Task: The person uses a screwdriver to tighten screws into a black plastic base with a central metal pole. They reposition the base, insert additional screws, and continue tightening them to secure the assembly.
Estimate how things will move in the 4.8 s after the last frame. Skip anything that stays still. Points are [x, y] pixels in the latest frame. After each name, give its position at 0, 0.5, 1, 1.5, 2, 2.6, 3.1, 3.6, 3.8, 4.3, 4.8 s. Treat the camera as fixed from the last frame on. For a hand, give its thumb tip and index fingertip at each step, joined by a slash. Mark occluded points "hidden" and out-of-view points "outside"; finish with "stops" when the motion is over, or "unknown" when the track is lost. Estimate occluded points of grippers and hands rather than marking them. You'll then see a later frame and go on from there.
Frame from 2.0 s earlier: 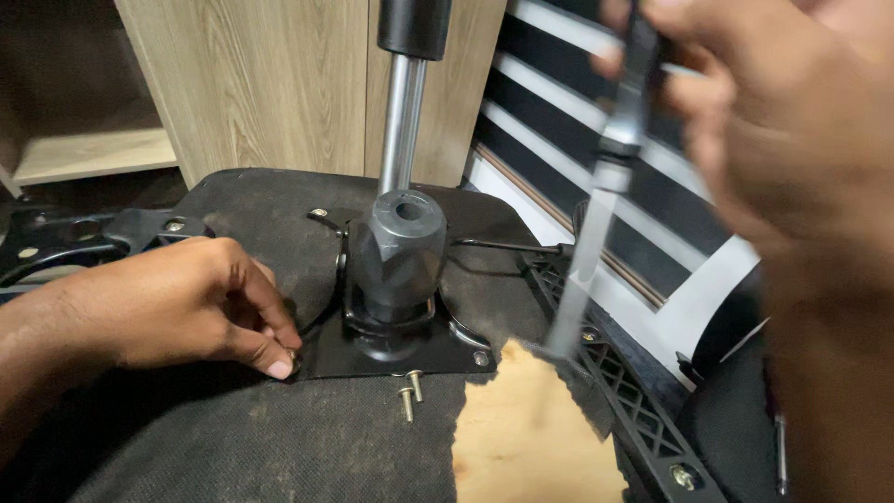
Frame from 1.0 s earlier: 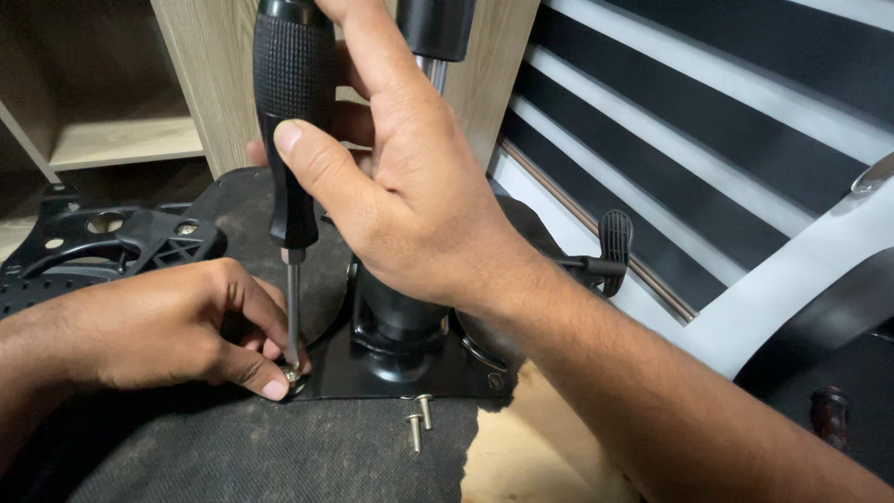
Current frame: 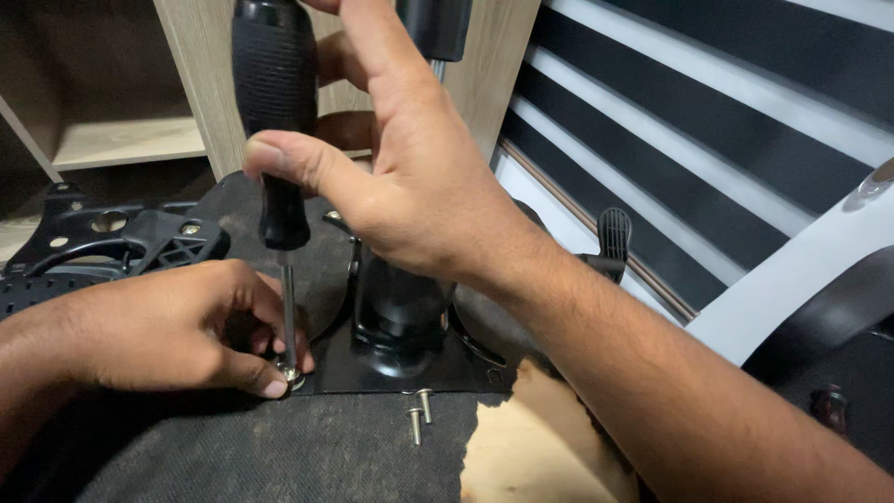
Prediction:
black-handled screwdriver: [284, 204] [280, 202] [273, 202] [266, 196] [249, 186] [269, 211] [282, 217] [284, 223] [281, 209] stops
left hand: [291, 387]/[296, 365] [332, 243]/[329, 247] [312, 239]/[306, 254] [296, 216]/[295, 237] [285, 198]/[278, 237] [304, 230]/[296, 265] [368, 319]/[350, 309] [318, 369]/[337, 338] [308, 364]/[323, 351] [306, 380]/[313, 359] [308, 381]/[317, 357]
right hand: [262, 149]/outside [234, 153]/outside [232, 162]/outside [230, 154]/outside [202, 150]/[206, 31] [210, 168]/[216, 23] [225, 148]/[239, 46] [237, 143]/[238, 36] [249, 132]/[248, 26] [248, 131]/[240, 16] [238, 135]/[246, 11]

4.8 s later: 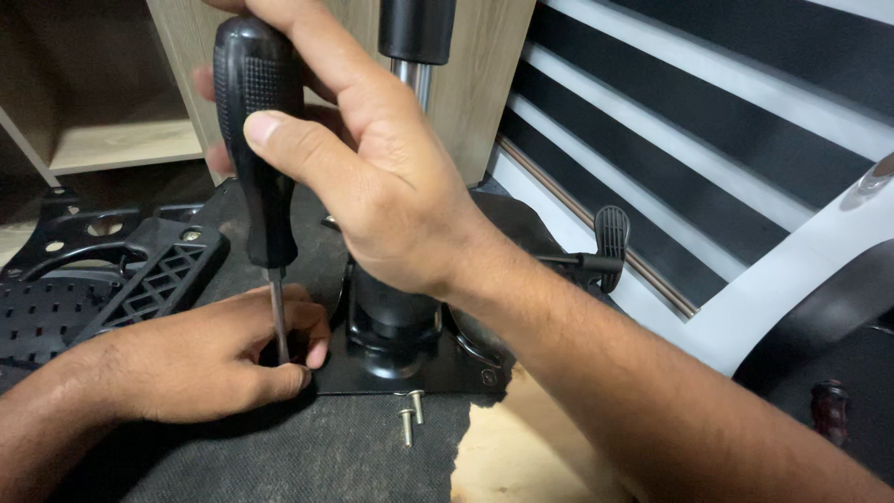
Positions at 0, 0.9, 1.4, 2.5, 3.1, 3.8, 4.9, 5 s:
black-handled screwdriver: [270, 215] [279, 215] [275, 215] [282, 226] [271, 224] [271, 220] [272, 229] [274, 234]
left hand: [305, 386]/[313, 362] [306, 391]/[292, 369] [295, 394]/[290, 378] [303, 397]/[290, 375] [314, 386]/[297, 380] [306, 389]/[300, 369] stops
right hand: [224, 142]/[228, 17] [241, 124]/[240, 30] [219, 142]/[217, 10] [222, 143]/[205, 16] [258, 154]/[245, 45] [249, 132]/[232, 26] [204, 148]/[183, 2] [204, 150]/[182, 5]

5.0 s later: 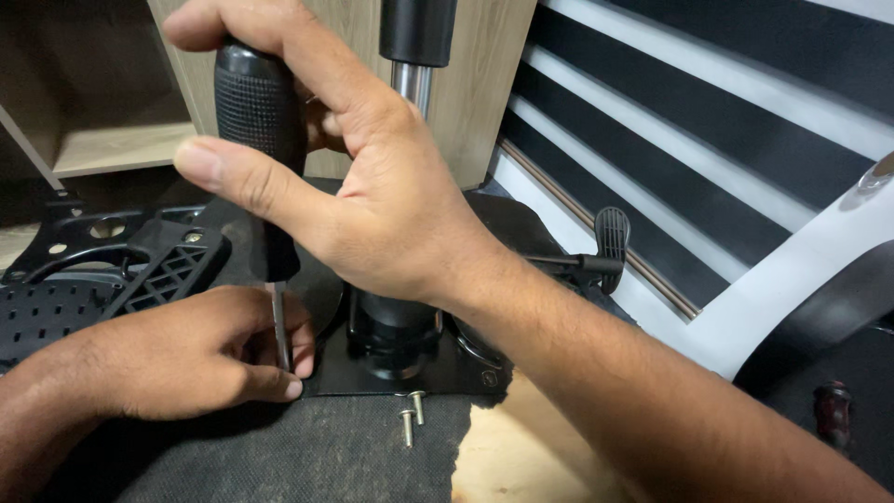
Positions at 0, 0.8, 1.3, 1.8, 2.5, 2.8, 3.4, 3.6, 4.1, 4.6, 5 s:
right hand: [203, 153]/[183, 10] [215, 152]/[195, 14] [219, 145]/[201, 13] [215, 148]/[196, 14] [234, 157]/[215, 28] [222, 152]/[215, 36] [225, 152]/[205, 37] [231, 149]/[209, 35] [228, 147]/[216, 40] [239, 149]/[226, 45] [225, 154]/[214, 43]

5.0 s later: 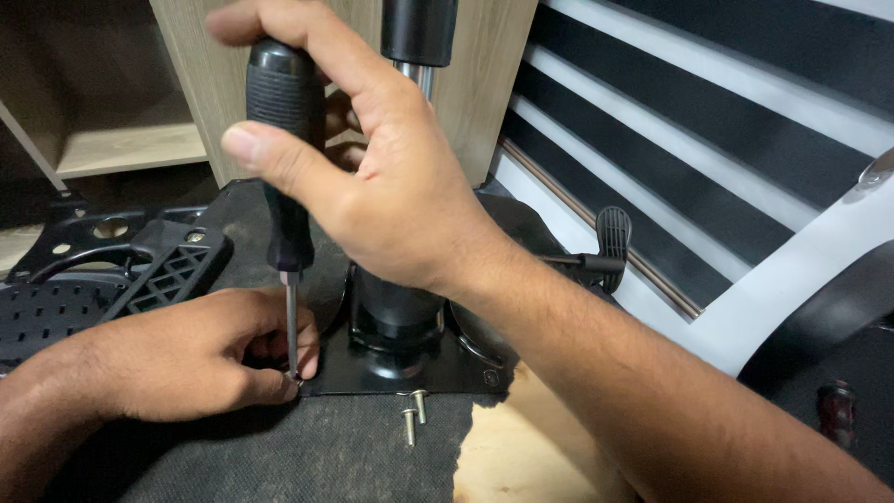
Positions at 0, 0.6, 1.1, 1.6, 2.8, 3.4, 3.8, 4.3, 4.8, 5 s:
left hand: [300, 393]/[307, 366] [298, 390]/[305, 369] [295, 393]/[306, 368] [298, 393]/[307, 364] [302, 395]/[313, 366] [304, 394]/[312, 365] [299, 396]/[311, 366] [289, 395]/[304, 366] [334, 390]/[307, 373] [326, 386]/[298, 375]
right hand: [231, 153]/[221, 44] [238, 152]/[232, 48] [265, 142]/[237, 40] [253, 147]/[238, 40] [249, 146]/[230, 33] [257, 152]/[246, 44] [250, 157]/[236, 32] [238, 185]/[227, 34] [253, 195]/[232, 44] [256, 194]/[238, 48]

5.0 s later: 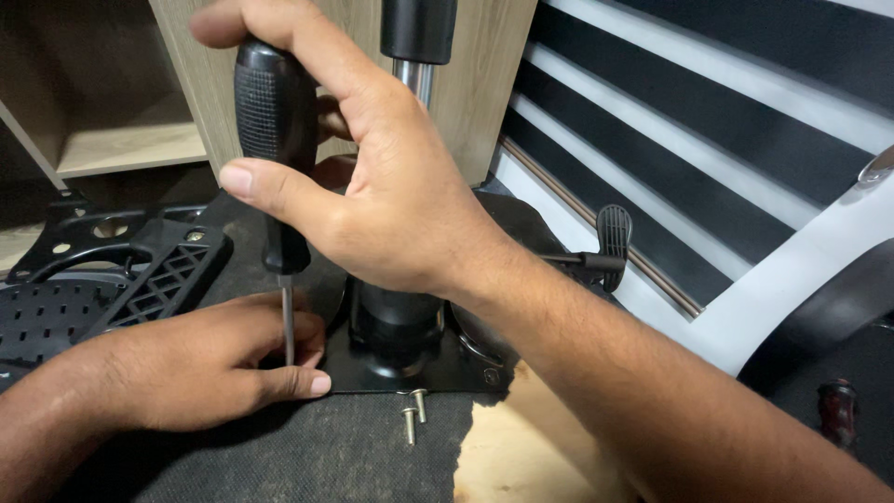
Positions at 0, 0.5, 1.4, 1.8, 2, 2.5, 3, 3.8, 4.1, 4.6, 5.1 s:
black-handled screwdriver: [284, 232] [284, 233] [276, 233] [277, 224] [276, 225] [265, 219] [282, 231] [280, 229] [276, 233] [284, 229] [285, 220]
left hand: [325, 384]/[297, 374] [324, 382]/[291, 381] [321, 246]/[318, 276] [314, 266]/[299, 275] [319, 251]/[316, 264] [309, 260]/[302, 292] [322, 273]/[323, 283] [298, 397]/[292, 383] [312, 394]/[292, 383] [312, 393]/[297, 375] [310, 387]/[293, 374]
right hand: [254, 192]/[237, 47] [239, 200]/[227, 32] [212, 171]/[222, 46] [233, 179]/[223, 59] [212, 175]/[224, 64] [267, 179]/[242, 71] [216, 179]/[220, 63] [252, 186]/[225, 65] [232, 169]/[220, 58] [244, 188]/[233, 62] [268, 189]/[236, 58]

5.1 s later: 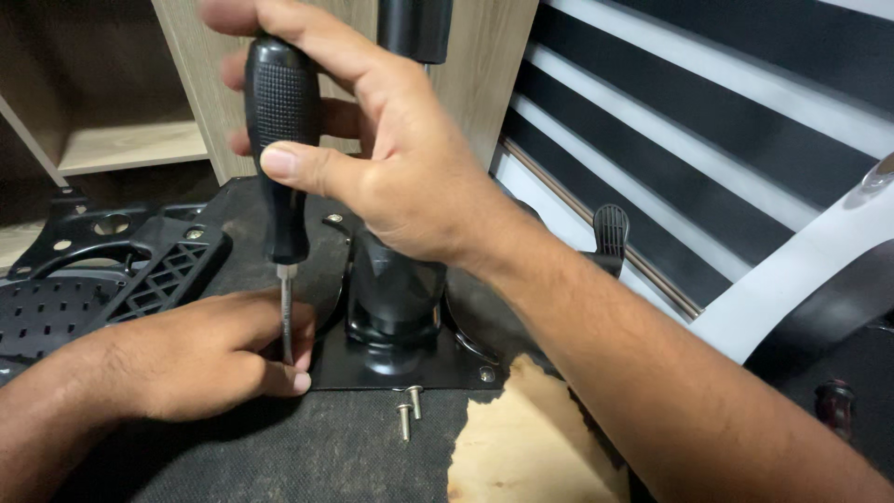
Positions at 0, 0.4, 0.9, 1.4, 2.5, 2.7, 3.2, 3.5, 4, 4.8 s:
black-handled screwdriver: [285, 217] [291, 228] [287, 229] [287, 220] [279, 239] [277, 221] [286, 230] [281, 219] [261, 228] [273, 217]
left hand: [309, 384]/[292, 372] [306, 383]/[298, 366] [294, 385]/[294, 362] [294, 386]/[294, 366] [293, 389]/[290, 370] [292, 389]/[293, 369] [291, 388]/[294, 365] [292, 387]/[293, 365] [288, 388]/[290, 365] [297, 385]/[286, 365]
right hand: [268, 186]/[237, 55] [245, 183]/[252, 57] [256, 200]/[232, 52] [284, 176]/[252, 48] [193, 175]/[209, 54] [249, 163]/[232, 27] [231, 172]/[223, 47] [245, 157]/[217, 27] [204, 153]/[182, 33] [222, 151]/[209, 35]

